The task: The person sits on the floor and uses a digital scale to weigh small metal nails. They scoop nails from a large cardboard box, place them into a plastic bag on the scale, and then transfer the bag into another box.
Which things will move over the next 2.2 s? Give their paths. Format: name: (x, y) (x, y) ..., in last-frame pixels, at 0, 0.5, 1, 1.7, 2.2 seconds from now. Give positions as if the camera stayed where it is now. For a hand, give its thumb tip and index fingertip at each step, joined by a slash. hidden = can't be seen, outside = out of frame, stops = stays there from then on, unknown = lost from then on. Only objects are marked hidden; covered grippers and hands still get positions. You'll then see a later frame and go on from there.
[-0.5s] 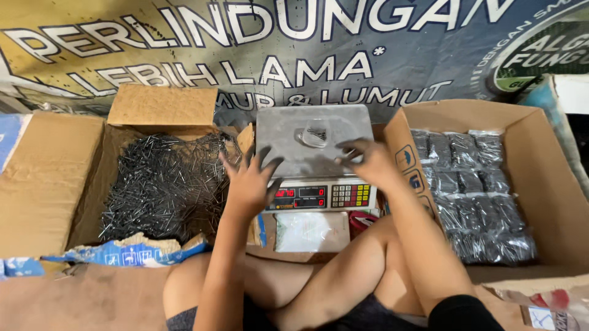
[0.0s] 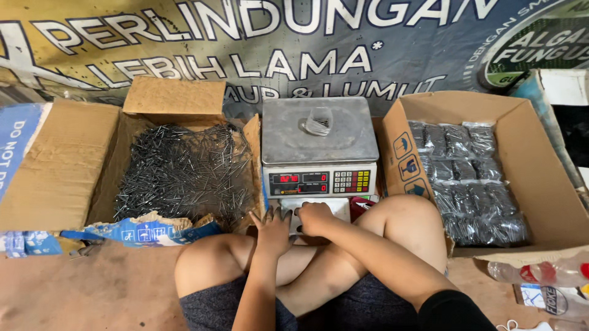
bunch of dark metal nails: (175, 177) (175, 177) (174, 177) (166, 179) (192, 178)
left hand: (295, 241)/(290, 214) (240, 199)/(227, 183) (146, 180)/(141, 183) (140, 179)/(138, 183) (170, 168)/(162, 169)
right hand: (306, 227)/(307, 223) (249, 194)/(249, 181) (179, 188)/(195, 160) (179, 182)/(180, 173) (207, 187)/(211, 178)

